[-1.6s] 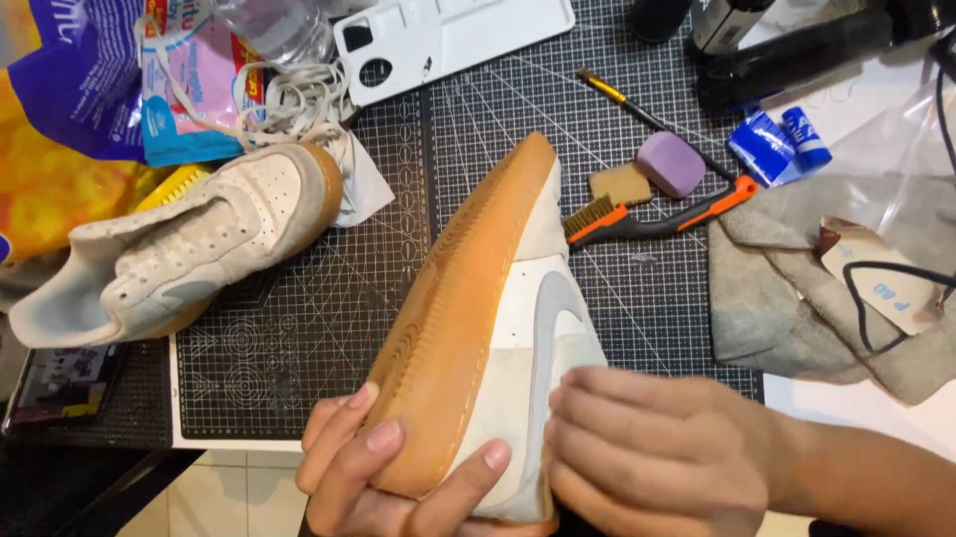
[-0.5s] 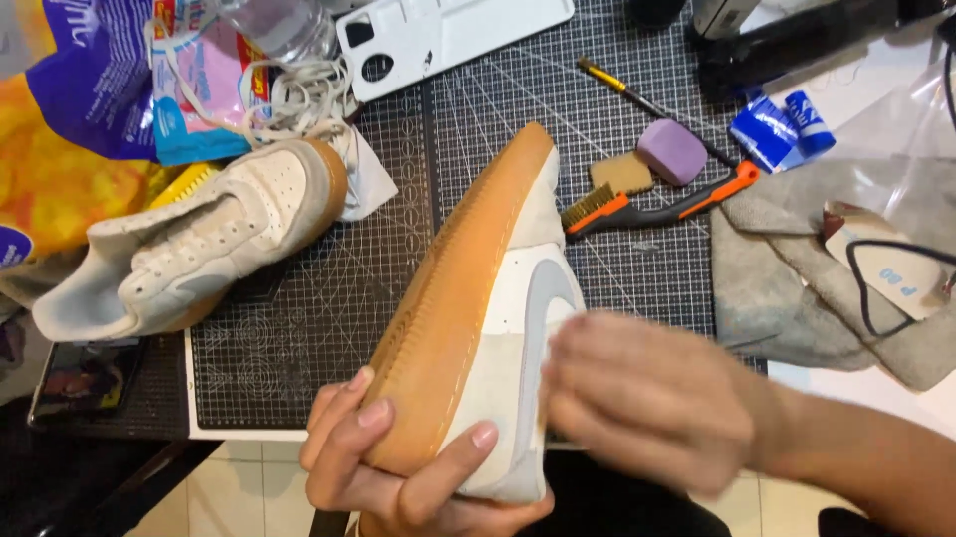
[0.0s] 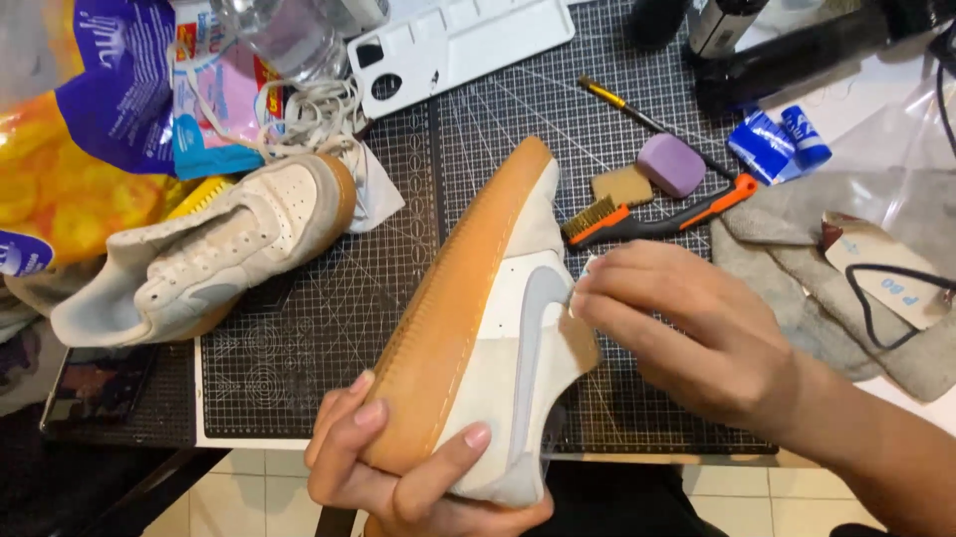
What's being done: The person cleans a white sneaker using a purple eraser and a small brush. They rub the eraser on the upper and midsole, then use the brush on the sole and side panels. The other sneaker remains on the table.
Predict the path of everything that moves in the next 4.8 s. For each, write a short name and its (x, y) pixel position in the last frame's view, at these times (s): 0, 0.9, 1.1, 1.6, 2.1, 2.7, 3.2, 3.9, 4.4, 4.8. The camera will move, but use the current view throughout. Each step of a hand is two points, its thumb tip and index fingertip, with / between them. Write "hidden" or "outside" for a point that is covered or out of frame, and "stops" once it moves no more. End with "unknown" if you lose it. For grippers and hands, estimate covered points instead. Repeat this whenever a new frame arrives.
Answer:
white sneaker with gum sole: (485, 331) (477, 316) (428, 319) (447, 421) (490, 412) (501, 348) (524, 331) (566, 323) stops
small piece of sandpaper: (578, 286) (547, 325) (612, 262) (538, 302) (510, 335) (577, 244) (547, 250) (532, 235) (529, 226) (557, 208)
left hand: (554, 474)/(477, 433) (539, 460)/(466, 430) (443, 456)/(367, 420) (370, 280)/(384, 284) (520, 366)/(458, 369) (452, 327)/(461, 314) (514, 317)/(527, 254) (565, 319)/(516, 230) (567, 317)/(517, 228) (574, 317)/(518, 233)
right hand: (635, 321)/(586, 290) (594, 403)/(553, 372) (655, 294)/(620, 274) (558, 303)/(547, 304) (529, 348)/(520, 337) (591, 253)/(596, 252) (574, 276)/(545, 263) (548, 281)/(535, 253) (547, 274)/(535, 242) (546, 297)/(531, 266)

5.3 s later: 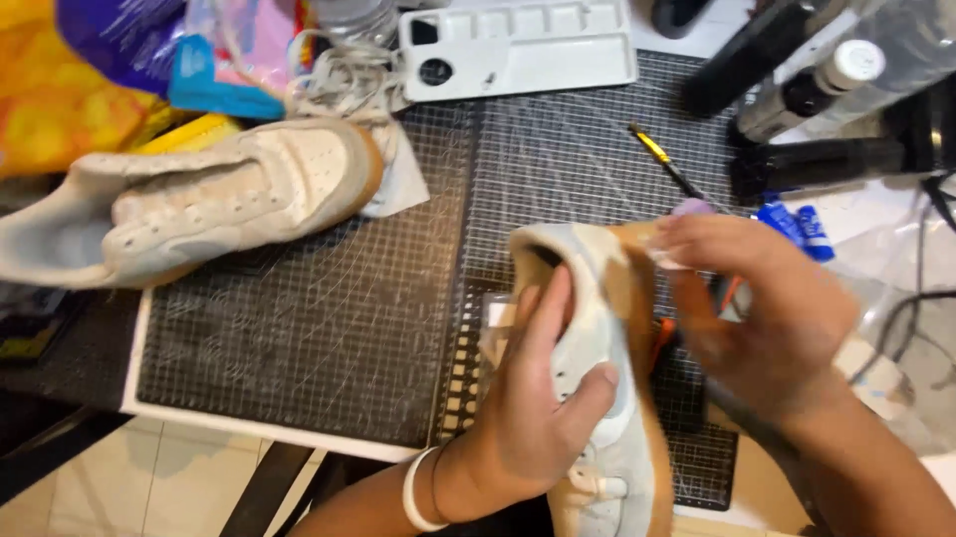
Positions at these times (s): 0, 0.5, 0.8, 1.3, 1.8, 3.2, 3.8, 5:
white sneaker with gum sole: (600, 385) (564, 387) (596, 392) (599, 391) (604, 396) (638, 417) (631, 420) (609, 389)
small piece of sandpaper: (665, 254) (667, 277) (679, 289) (704, 236) (709, 268) (625, 373) (623, 379) (611, 308)
left hand: (606, 373)/(559, 277) (580, 384)/(568, 307) (597, 371)/(554, 275) (604, 370)/(557, 271) (608, 370)/(558, 265) (601, 388)/(573, 328) (610, 405)/(608, 379) (613, 370)/(571, 265)
right hand: (679, 265)/(670, 261) (685, 270)/(700, 287) (712, 295)/(682, 289) (709, 254)/(691, 280) (700, 264)/(702, 271) (626, 400)/(611, 336) (626, 400)/(615, 361) (642, 331)/(616, 307)

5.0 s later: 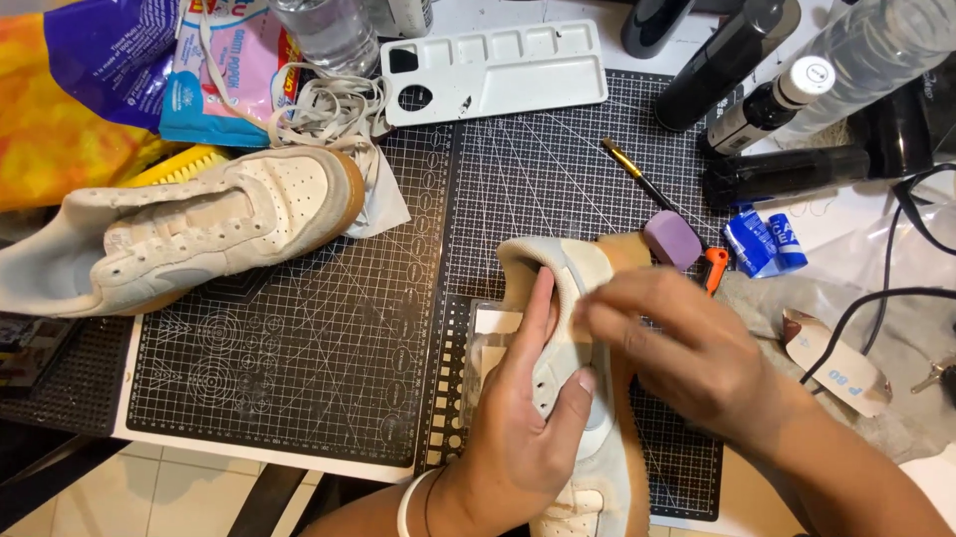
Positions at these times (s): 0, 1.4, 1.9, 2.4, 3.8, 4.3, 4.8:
white sneaker with gum sole: (580, 395) (589, 402) (591, 404) (588, 397) (591, 397) (593, 403) (602, 402)
small piece of sandpaper: (580, 316) (570, 351) (574, 339) (575, 326) (575, 330) hidden hidden
left hand: (583, 376)/(541, 276) (589, 384)/(536, 278) (590, 383)/(535, 279) (583, 384)/(521, 280) (594, 385)/(524, 281) (605, 387)/(523, 282) (631, 400)/(528, 280)
right hand: (609, 338)/(584, 315) (581, 386)/(577, 349) (573, 381)/(578, 345) (587, 375)/(587, 341) (578, 381)/(582, 346) (581, 383)/(584, 361) (583, 383)/(581, 362)

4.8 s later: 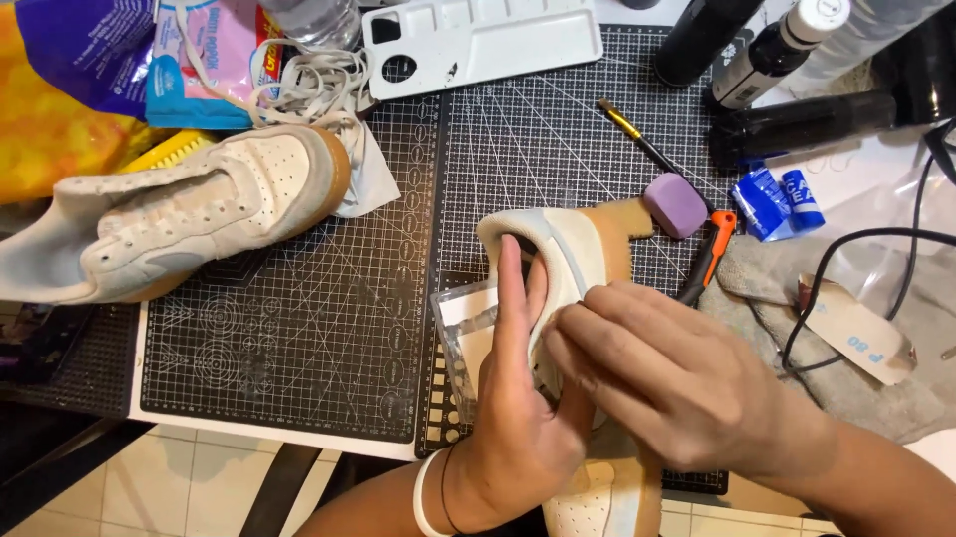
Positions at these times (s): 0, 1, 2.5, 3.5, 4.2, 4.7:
white sneaker with gum sole: (580, 373) (580, 380) (560, 372) (545, 361) (543, 342) (532, 340)
left hand: (609, 371)/(502, 250) (583, 360)/(486, 247) (599, 363)/(502, 207) (568, 366)/(495, 193) (550, 331)/(538, 174) (544, 326)/(528, 169)
right hand: (559, 354)/(558, 332) (569, 365)/(574, 338) (573, 360)/(562, 340) (579, 342)/(565, 323) (618, 304)/(594, 277) (592, 301)/(564, 300)

